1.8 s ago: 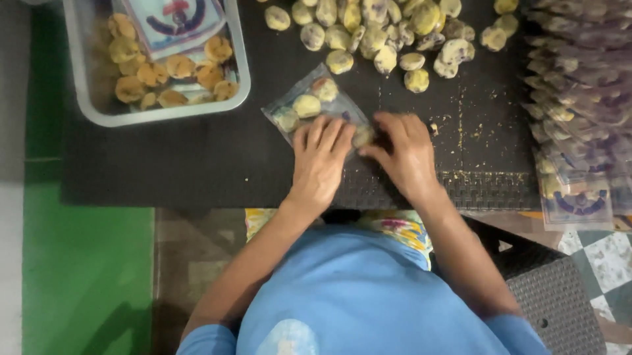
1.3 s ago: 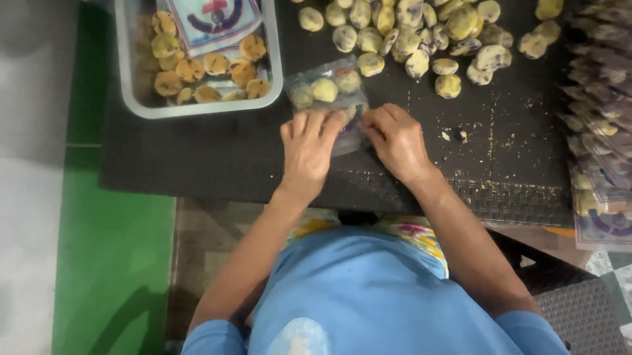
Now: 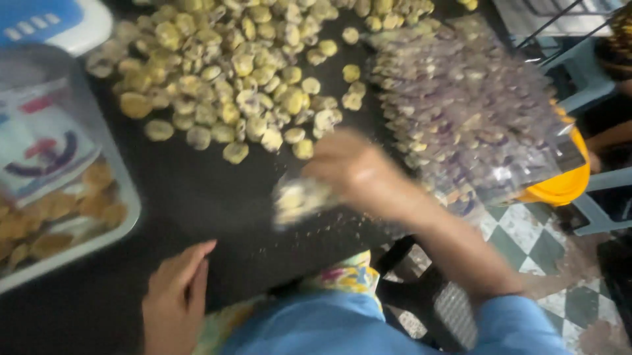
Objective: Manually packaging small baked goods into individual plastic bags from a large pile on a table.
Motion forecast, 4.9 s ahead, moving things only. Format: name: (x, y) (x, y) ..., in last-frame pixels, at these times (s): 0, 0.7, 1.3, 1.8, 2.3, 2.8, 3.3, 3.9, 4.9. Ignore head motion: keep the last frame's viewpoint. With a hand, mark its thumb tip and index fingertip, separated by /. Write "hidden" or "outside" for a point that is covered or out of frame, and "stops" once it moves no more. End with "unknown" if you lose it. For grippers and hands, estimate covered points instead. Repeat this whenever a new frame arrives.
clear printed plastic bag: (304, 199) (399, 28) hidden hidden hidden hidden hidden hidden hidden
clear printed plastic bag: (41, 143) (41, 143) (41, 143) (54, 130) (60, 143) (204, 179) (243, 188) (225, 195) (214, 211)
small round yellow pastry: (294, 135) (294, 135) (294, 135) (294, 135) (294, 135) (294, 135) (294, 135) (294, 135) (249, 219)
right hand: (311, 181)/(307, 175) (423, 34)/(414, 30) (339, 215)/(325, 206) (328, 215)/(319, 211) (323, 212)/(315, 207) (253, 192)/(252, 192) (308, 161)/(311, 146) (295, 227)/(269, 209) (294, 162)/(287, 159)

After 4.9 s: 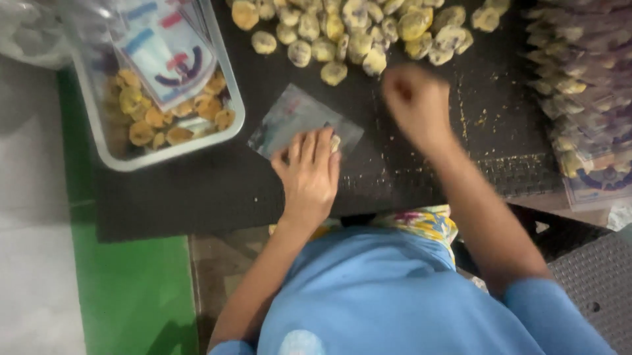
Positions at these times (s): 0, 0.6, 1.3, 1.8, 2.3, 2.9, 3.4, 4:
clear printed plastic bag: (304, 128) (299, 129) (286, 128) (283, 133) (288, 129) (299, 123) (298, 125) (293, 119)
small round yellow pastry: (374, 62) (352, 161) (330, 132) (320, 140) (309, 99) (304, 97) stops
small round yellow pastry: (334, 72) (334, 72) (334, 72) (334, 72) (334, 72) (373, 99) hidden hidden
small round yellow pastry: hidden hidden hidden hidden (358, 53) (358, 53) (356, 54) (333, 144)
left hand: (333, 150)/(332, 133) (334, 150)/(332, 130) (327, 156)/(328, 134) (304, 158)/(305, 148) (274, 154)/(277, 129) (322, 151)/(317, 124) (329, 147)/(320, 119) (324, 143)/(320, 116)
right hand: (394, 84)/(387, 80) (349, 157)/(360, 136) (339, 145)/(333, 128) (335, 154)/(331, 150) (335, 150)/(317, 108) (370, 106)/(373, 89) (366, 56)/(363, 33) (335, 158)/(347, 129)

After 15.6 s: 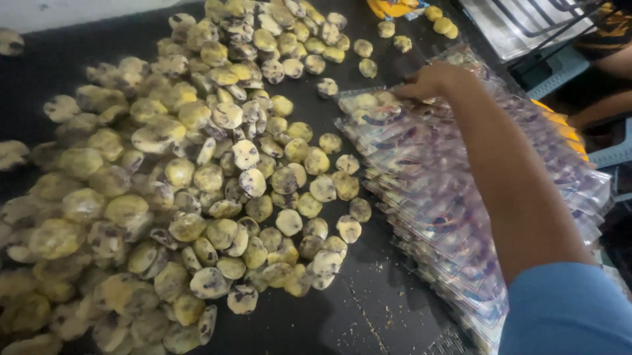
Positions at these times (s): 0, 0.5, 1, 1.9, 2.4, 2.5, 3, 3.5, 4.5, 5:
right hand: (391, 93)/(409, 79) (391, 86)/(399, 69) (397, 113)/(385, 104) outside outside outside (289, 298)/(283, 293) outside outside outside/(334, 350)

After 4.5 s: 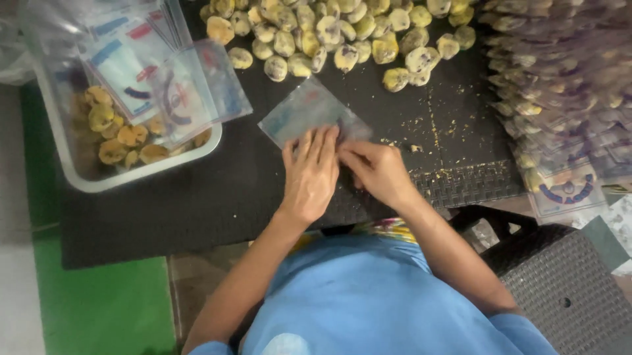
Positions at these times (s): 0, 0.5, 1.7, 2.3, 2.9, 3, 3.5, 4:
clear printed plastic bag: (314, 126) (316, 125) (312, 125) (309, 120) (297, 116) (293, 117) (307, 126) (306, 127)
small round yellow pastry: (395, 79) (396, 121) (344, 165) hidden hidden hidden hidden hidden
small round yellow pastry: hidden (398, 73) (398, 73) (376, 145) (336, 124) (330, 121) (336, 139) (324, 109)
left hand: (334, 152)/(334, 129) (330, 158)/(340, 130) (336, 147)/(335, 125) (341, 145)/(341, 125) (321, 150)/(329, 130) (317, 147)/(324, 128) (309, 159)/(316, 152) (293, 154)/(296, 139)
right hand: (343, 154)/(342, 151) (401, 114)/(401, 104) (374, 142)/(371, 130) (366, 153)/(382, 139) (344, 138)/(344, 117) (336, 134)/(338, 126) (352, 154)/(346, 151) (348, 151)/(330, 124)

